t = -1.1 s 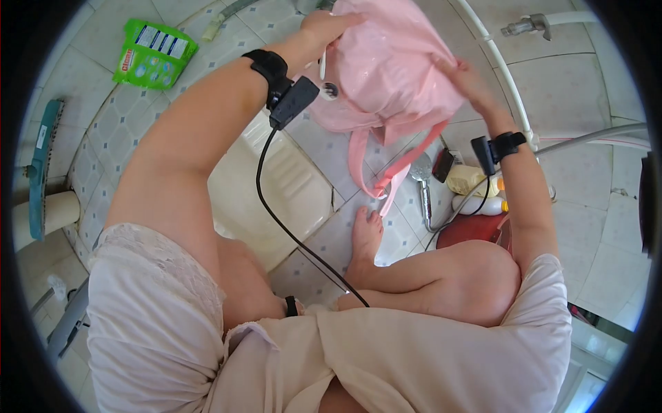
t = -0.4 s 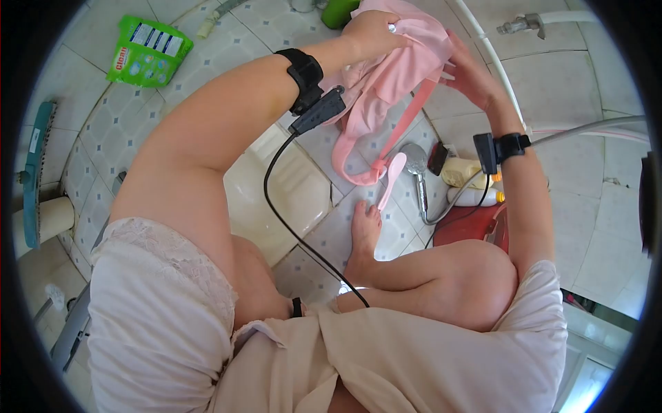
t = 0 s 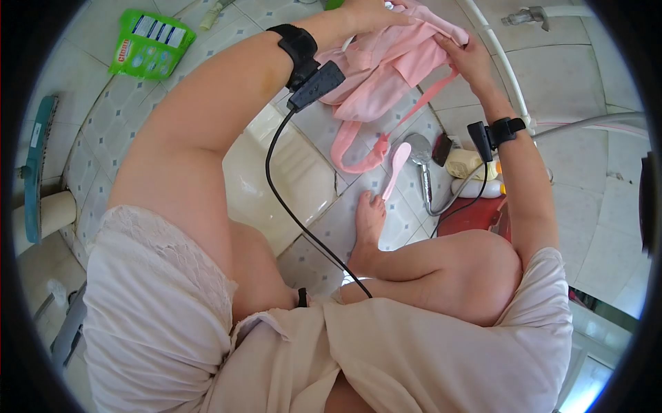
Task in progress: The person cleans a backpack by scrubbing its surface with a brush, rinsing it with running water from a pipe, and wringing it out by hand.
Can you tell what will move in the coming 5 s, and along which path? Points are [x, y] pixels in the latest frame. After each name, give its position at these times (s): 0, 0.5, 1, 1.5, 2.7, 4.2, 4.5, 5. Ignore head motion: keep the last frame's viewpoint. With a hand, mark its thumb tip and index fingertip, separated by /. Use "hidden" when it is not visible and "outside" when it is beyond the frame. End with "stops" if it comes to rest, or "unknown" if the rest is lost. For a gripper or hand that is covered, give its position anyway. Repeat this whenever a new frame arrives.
pink backpack: [385, 64] [376, 77] [369, 82] [372, 90] [371, 90] [339, 117] [346, 114] [413, 63]
small yellow and white scrub brush: [391, 6] [357, 13] [345, 52] [391, 50] [396, 64] [392, 84] [403, 84] [418, 85]
left hand: [409, 26]/[407, 12] [364, 30]/[362, 24] [360, 38]/[362, 29] [405, 23]/[403, 30] [389, 48]/[380, 51] [324, 66]/[319, 49] [329, 104]/[320, 78] [453, 108]/[462, 68]
right hand: [435, 36]/[446, 35] [424, 80]/[417, 55] [408, 86]/[400, 73] [389, 42]/[389, 31] [383, 40]/[386, 56] [379, 90]/[388, 84] [377, 138]/[390, 142] [433, 86]/[437, 91]

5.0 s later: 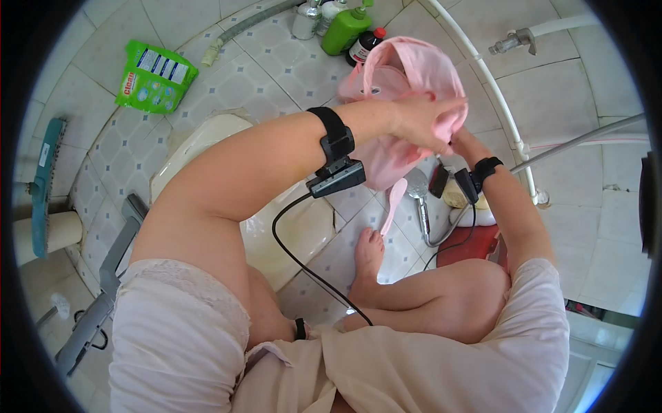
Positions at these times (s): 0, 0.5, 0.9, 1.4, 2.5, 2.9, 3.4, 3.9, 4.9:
pink backpack: [403, 103] [374, 131] [369, 137] [369, 132] [390, 129] [405, 131] [406, 130] [408, 131] [361, 119]
small yellow and white scrub brush: [412, 121] [425, 121] [423, 144] [410, 77] [464, 72] [417, 75] [429, 72] [450, 75] [361, 179]
left hand: [442, 147]/[451, 105] [319, 112]/[318, 103] [311, 113]/[312, 105] [302, 114]/[302, 107] [401, 62]/[397, 62] [403, 71]/[410, 78] [408, 47]/[415, 56] [424, 61]/[424, 71] [319, 95]/[314, 92]
right hand: [425, 122]/[429, 127] [416, 127]/[422, 131] [423, 157]/[424, 144] [401, 80]/[408, 80] [449, 65]/[444, 67] [400, 68]/[405, 69] [416, 62]/[411, 67] [433, 68]/[427, 74] [366, 181]/[346, 164]

